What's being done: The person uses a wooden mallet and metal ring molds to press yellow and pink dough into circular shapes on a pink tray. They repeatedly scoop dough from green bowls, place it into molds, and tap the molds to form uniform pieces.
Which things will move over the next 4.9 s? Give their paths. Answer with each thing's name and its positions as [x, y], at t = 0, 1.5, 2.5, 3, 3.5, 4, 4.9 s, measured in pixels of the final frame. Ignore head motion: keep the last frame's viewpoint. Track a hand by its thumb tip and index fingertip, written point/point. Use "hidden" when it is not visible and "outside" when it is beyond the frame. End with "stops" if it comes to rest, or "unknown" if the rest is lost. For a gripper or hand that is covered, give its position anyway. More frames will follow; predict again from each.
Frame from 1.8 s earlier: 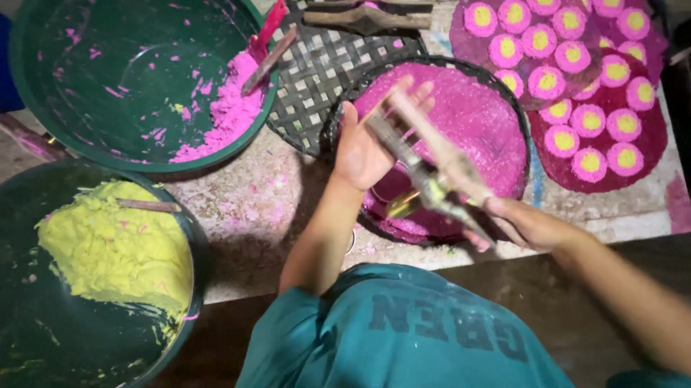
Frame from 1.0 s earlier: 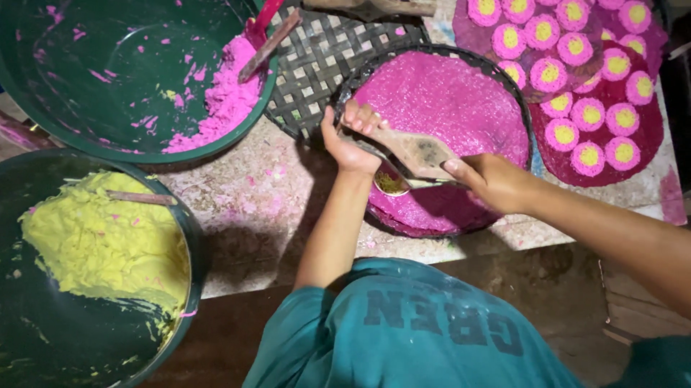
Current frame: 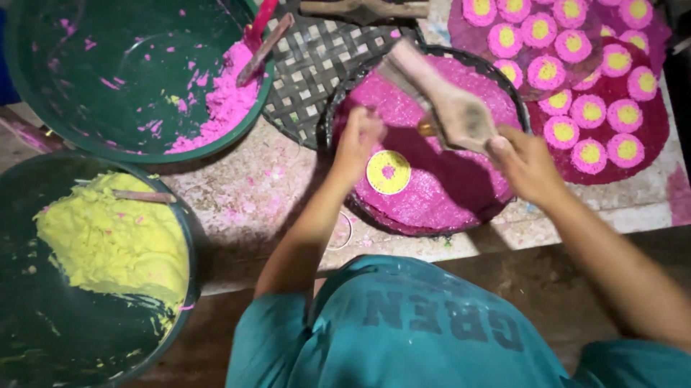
wooden dough press with brass nozzle: [462, 119] [404, 366] outside outside outside outside outside
wooden spatula with yellow dough: [142, 196] [142, 196] [80, 192] [123, 248] [164, 284] [247, 320] [70, 250]
left hand: [385, 120]/[376, 102] [343, 326]/[355, 302] outside outside outside outside outside
right hand: [494, 138]/[493, 152] outside/[498, 363] [102, 205]/[94, 195] [129, 263]/[122, 248] [169, 314]/[162, 297] [251, 373]/[246, 345] [63, 283]/[53, 251]

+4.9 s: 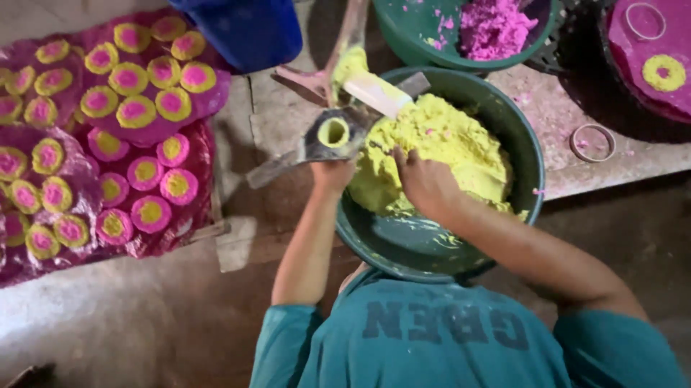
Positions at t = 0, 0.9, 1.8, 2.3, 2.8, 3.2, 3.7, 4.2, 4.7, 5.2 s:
wooden dough press with brass nozzle: [338, 113] [392, 154] [364, 91] [382, 90] [386, 150] [399, 154] [382, 103] [381, 81] [366, 105] [339, 48]
wooden spatula with yellow dough: [395, 154] [455, 187] [404, 169] [424, 163] [486, 193] [465, 187] [412, 155] [411, 158] [505, 91] [448, 165]
left hand: [354, 139]/[345, 129] [401, 179]/[404, 126] [383, 112]/[378, 60] [389, 112]/[386, 64] [396, 181]/[398, 124] [406, 178]/[418, 129] [385, 125]/[385, 82] [393, 118]/[366, 67] [346, 158]/[367, 130] [358, 107]/[364, 80]
right hand: [410, 175]/[397, 149] [508, 210]/[487, 195] [422, 201]/[417, 169] [446, 193]/[442, 172] [457, 203]/[444, 173] [430, 196]/[431, 183] [423, 193]/[421, 157] [432, 187]/[432, 165] [540, 122]/[536, 91] [462, 183]/[462, 156]

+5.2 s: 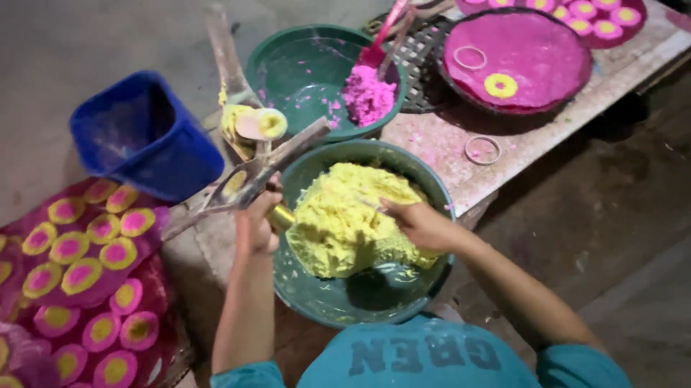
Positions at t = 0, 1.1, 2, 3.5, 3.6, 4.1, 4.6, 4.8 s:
wooden dough press with brass nozzle: [246, 162] [631, 103] [607, 38] [496, 28] [487, 34] [488, 34] [479, 45] [491, 39]
wooden spatula with yellow dough: [378, 207] [353, 207] stops
round woven tray with pink liner: [515, 60] [515, 60] [506, 50] [497, 42] stops
left hand: [279, 196]/[276, 175] [623, 130]/[621, 110] [465, 99]/[435, 85] [430, 6]/[440, 2] [420, 14]/[430, 12] [425, 20]/[433, 19] [418, 24]/[427, 24] [432, 23]/[442, 21]
right hand: [387, 218]/[377, 197] outside [605, 80]/[583, 69] [523, 34]/[532, 69] [512, 39]/[518, 70] [508, 34]/[507, 56] [498, 47]/[501, 73] [518, 41]/[522, 64]

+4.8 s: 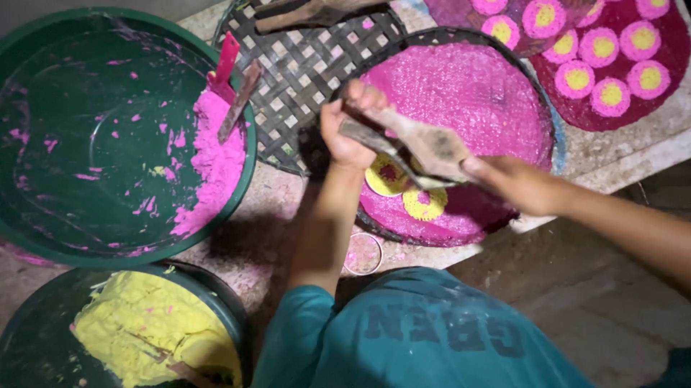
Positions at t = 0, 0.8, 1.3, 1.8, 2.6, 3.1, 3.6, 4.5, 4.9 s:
wooden dough press with brass nozzle: [432, 149] [593, 179] [614, 199] [569, 183] [406, 168] [400, 152] [423, 143] [505, 150] [548, 163]
thin ring mold: [387, 174] [387, 174] [437, 195] [399, 178] [396, 186] [396, 186] [396, 186] [402, 182] [401, 183]
left hand: [341, 97]/[359, 96] [397, 201]/[384, 159] [430, 220]/[415, 149] [400, 203]/[382, 136] [285, 120]/[315, 135] [284, 96]/[313, 117] [313, 89]/[337, 105] [402, 196]/[416, 179] [402, 197]/[416, 182]
right hand: [472, 165]/[473, 185] [637, 236]/[567, 194] [654, 261]/[578, 211] [608, 236]/[536, 200] [436, 179]/[447, 196] [432, 168]/[441, 169] [456, 152]/[468, 164] [542, 195]/[498, 186] [570, 211]/[522, 198]

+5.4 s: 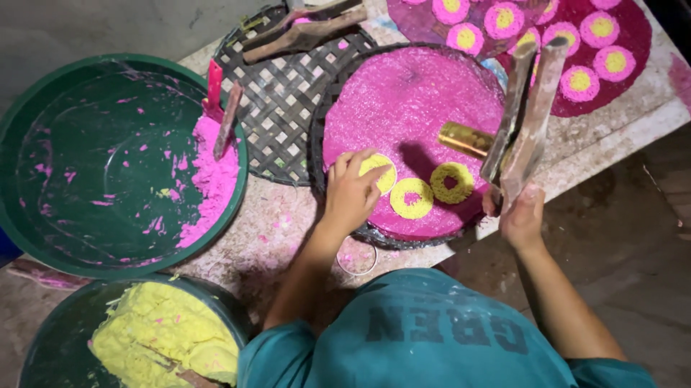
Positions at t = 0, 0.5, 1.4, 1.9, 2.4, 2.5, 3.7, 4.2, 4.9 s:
wooden dough press with brass nozzle: [514, 149] [525, 147] [463, 243] [492, 305] [514, 346] [488, 343] [488, 309] outside outside
thin ring mold: [376, 174] [378, 167] [379, 118] stops
left hand: [374, 186]/[387, 167] [386, 193]/[361, 135] [504, 353]/[533, 356] outside outside outside [413, 371]/[386, 326] outside outside
right hand: [535, 188]/[498, 180] [546, 196]/[503, 182] [488, 242]/[479, 300] [515, 277]/[486, 349] [531, 309]/[508, 376] [513, 308]/[488, 367] [505, 358]/[481, 347] outside outside

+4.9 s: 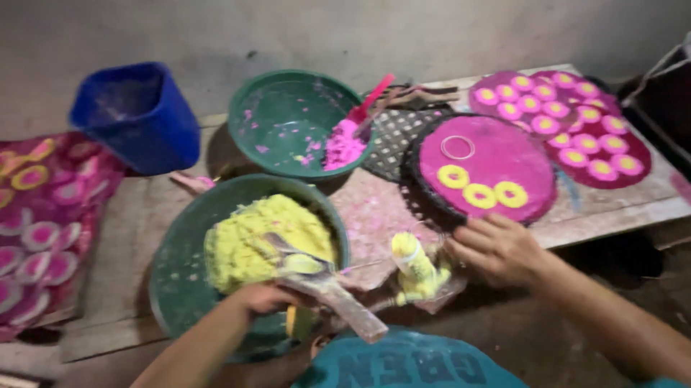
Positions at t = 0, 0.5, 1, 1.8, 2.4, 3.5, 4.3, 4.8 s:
wooden dough press with brass nozzle: [345, 282] [248, 263] [199, 227] [135, 219] [147, 215] [241, 225] [172, 194] [166, 180]
wooden spatula with yellow dough: [280, 269] [280, 269] [280, 269] [226, 240] [238, 304] [280, 237] [251, 215] [256, 227]
left hand: [306, 302]/[322, 293] [266, 303]/[275, 289] [211, 259]/[205, 235] [158, 222]/[143, 208] [170, 218]/[153, 202] [244, 242]/[250, 209] [197, 204]/[193, 184] [191, 195]/[156, 154]
right hand: [466, 260]/[450, 240] [309, 268]/[272, 291] [279, 227]/[249, 208] [228, 247]/[220, 227] [246, 304]/[236, 303] [256, 246]/[258, 232] [274, 239]/[259, 211] [259, 242]/[251, 216]

